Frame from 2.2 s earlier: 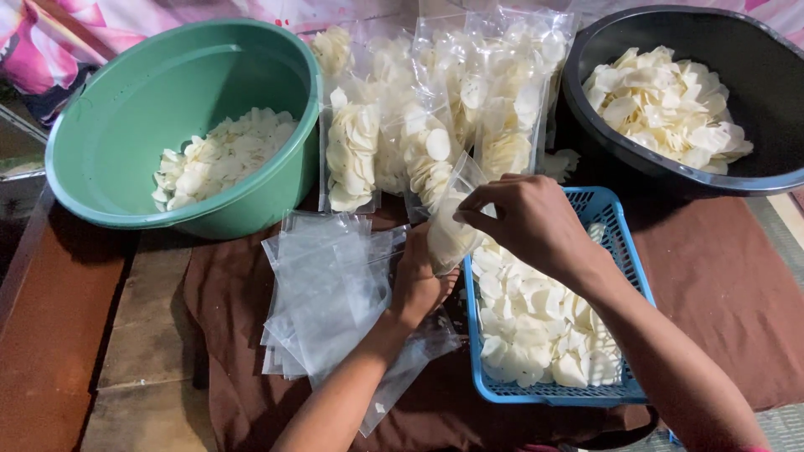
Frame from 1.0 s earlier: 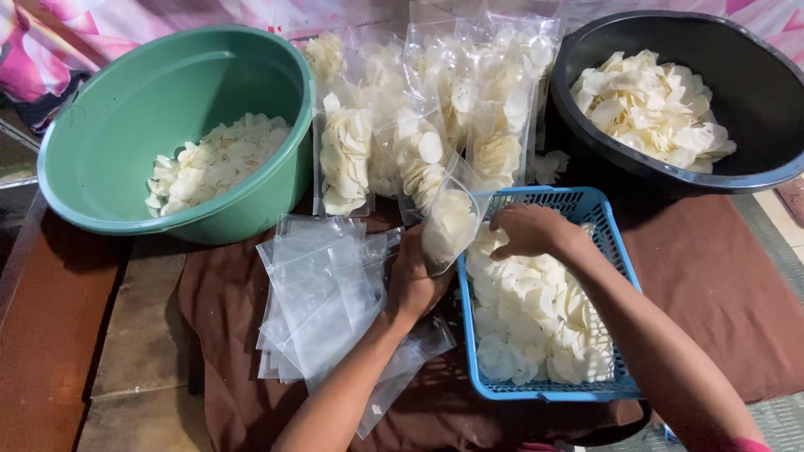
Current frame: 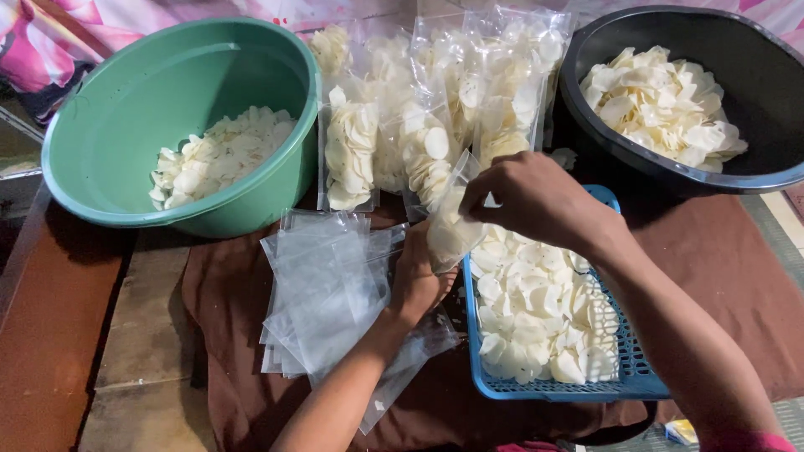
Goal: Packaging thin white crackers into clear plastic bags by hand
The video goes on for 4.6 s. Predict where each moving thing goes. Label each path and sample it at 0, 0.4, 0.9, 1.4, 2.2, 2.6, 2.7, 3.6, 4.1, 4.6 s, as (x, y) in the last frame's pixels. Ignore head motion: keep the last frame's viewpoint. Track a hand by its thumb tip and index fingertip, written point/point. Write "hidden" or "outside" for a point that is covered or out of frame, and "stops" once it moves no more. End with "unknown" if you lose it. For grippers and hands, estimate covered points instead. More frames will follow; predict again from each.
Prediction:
clear plastic bag full of crackers: (452, 223) (450, 218) (452, 214) (446, 221) (450, 226) (450, 229) (446, 227) (448, 214) (390, 205) (423, 175)
left hand: (445, 264)/(437, 221) (452, 256)/(436, 222) (457, 254)/(434, 219) (449, 262)/(435, 221) (445, 269)/(435, 222) (448, 266)/(437, 221) (450, 261)/(436, 223) (465, 255)/(426, 225) (408, 229)/(395, 213) (405, 188)/(394, 203)
right hand: (471, 212)/(474, 217) (483, 182)/(482, 176) (521, 234)/(528, 228) (498, 186)/(489, 188) (473, 207)/(479, 217) (471, 213)/(477, 223) (476, 203)/(464, 202) (442, 262)/(505, 133) (407, 417)/(402, 350) (410, 433)/(400, 382)

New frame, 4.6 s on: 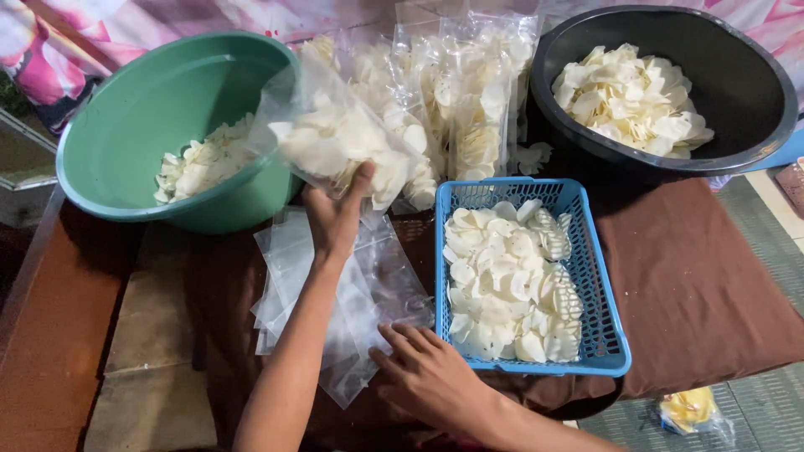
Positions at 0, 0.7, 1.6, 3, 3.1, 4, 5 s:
clear plastic bag full of crackers: (337, 136) (539, 110) (502, 177) stops
clear plastic zip bag: hidden (389, 258) (389, 258) (380, 245) (368, 256) (351, 263) (365, 263)
left hand: (369, 167)/(366, 183) (540, 144)/(499, 138) (529, 162)/(467, 105) (427, 268)/(401, 250) (387, 283)/(383, 267) (376, 295)/(369, 274) (416, 300)/(398, 296)
right hand: (385, 392)/(376, 347) (494, 407)/(486, 383) (497, 397)/(494, 371) (433, 295)/(428, 279) (407, 310)/(399, 289) (346, 284)/(365, 264) (395, 289)/(389, 270)

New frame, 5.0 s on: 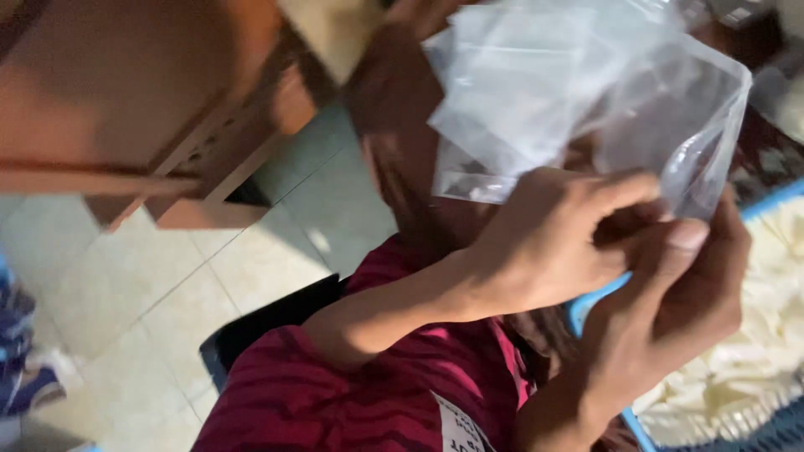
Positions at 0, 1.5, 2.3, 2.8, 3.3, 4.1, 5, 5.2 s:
clear plastic zip bag: (678, 126) (690, 169) (732, 337) (696, 384) (797, 312) (643, 318) (728, 181) (722, 176)
left hand: (655, 242)/(653, 215) (648, 287)/(672, 285) outside/(752, 424) (637, 316)/(732, 250) (601, 302)/(700, 279) (683, 319)/(755, 218) (664, 260)/(740, 103) (673, 248)/(744, 93)
right hand: (696, 223)/(702, 180) (663, 293)/(671, 247) (665, 256)/(751, 180) (632, 389)/(629, 291) (718, 271)/outside unknown

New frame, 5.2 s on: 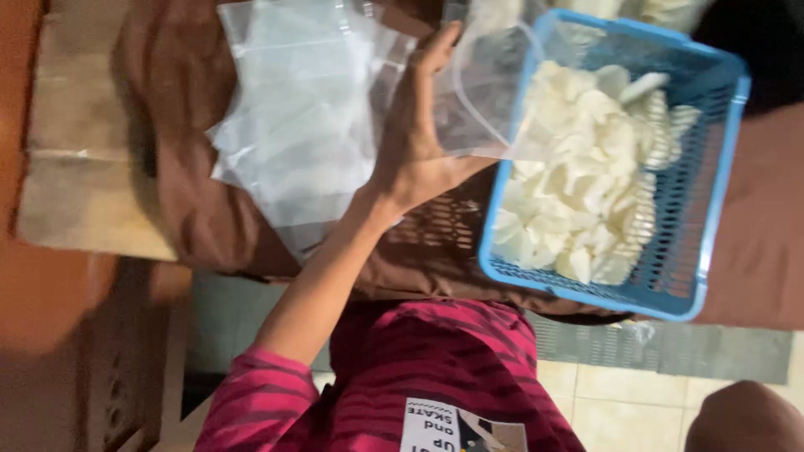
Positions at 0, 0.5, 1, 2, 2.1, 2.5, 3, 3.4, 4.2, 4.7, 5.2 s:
clear plastic zip bag: (496, 88) (486, 57) (497, 47) (533, 75) (530, 77) (497, 72) (487, 53) (510, 33) (515, 21) (508, 26) (517, 31)
thin white cracker: hidden hidden hidden hidden hidden hidden hidden hidden hidden outside (465, 75)
left hand: (519, 150)/(453, 35) (525, 142)/(464, 4) (524, 150)/outside (497, 97)/(498, 19) (511, 114)/(508, 12) (506, 112)/outside (497, 107)/outside (504, 98)/outside (510, 103)/outside (513, 105)/outside (507, 103)/outside

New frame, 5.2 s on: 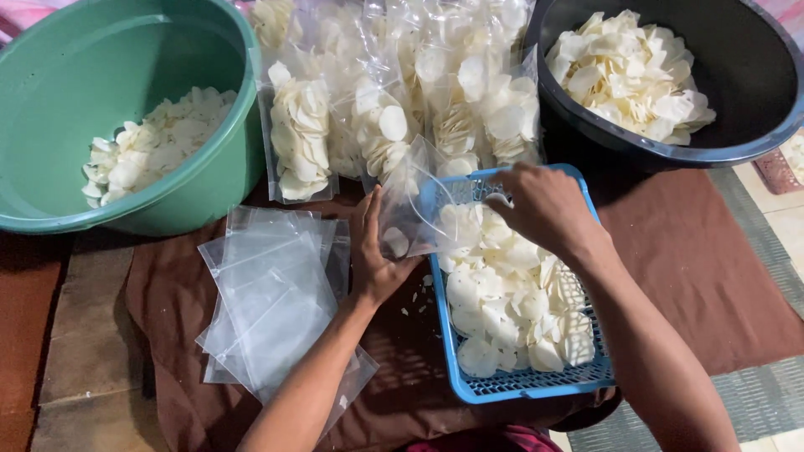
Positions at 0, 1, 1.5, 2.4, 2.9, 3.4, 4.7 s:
right hand: (493, 198)/(491, 189) (495, 208)/(500, 204) (498, 169)/(507, 183) (507, 228)/(521, 210) (465, 285)/(468, 224) (475, 197)/(477, 201) (473, 204)/(482, 201)

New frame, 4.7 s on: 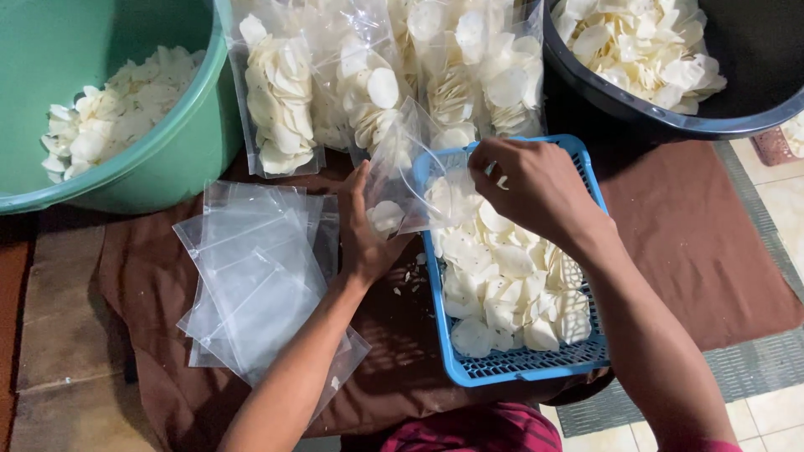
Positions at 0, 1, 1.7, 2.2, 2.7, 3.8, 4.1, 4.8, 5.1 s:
thin white cracker: hidden hidden hidden (480, 127) (397, 192) (395, 190) (394, 191) (395, 193) hidden
right hand: (474, 176)/(484, 172) (445, 191)/(452, 179) (503, 209)/(505, 178) (493, 145)/(493, 152) (473, 151)/(488, 164) (470, 211)/(464, 199) (482, 128)/(483, 130) (454, 155)/(449, 147) (462, 150)/(451, 144)

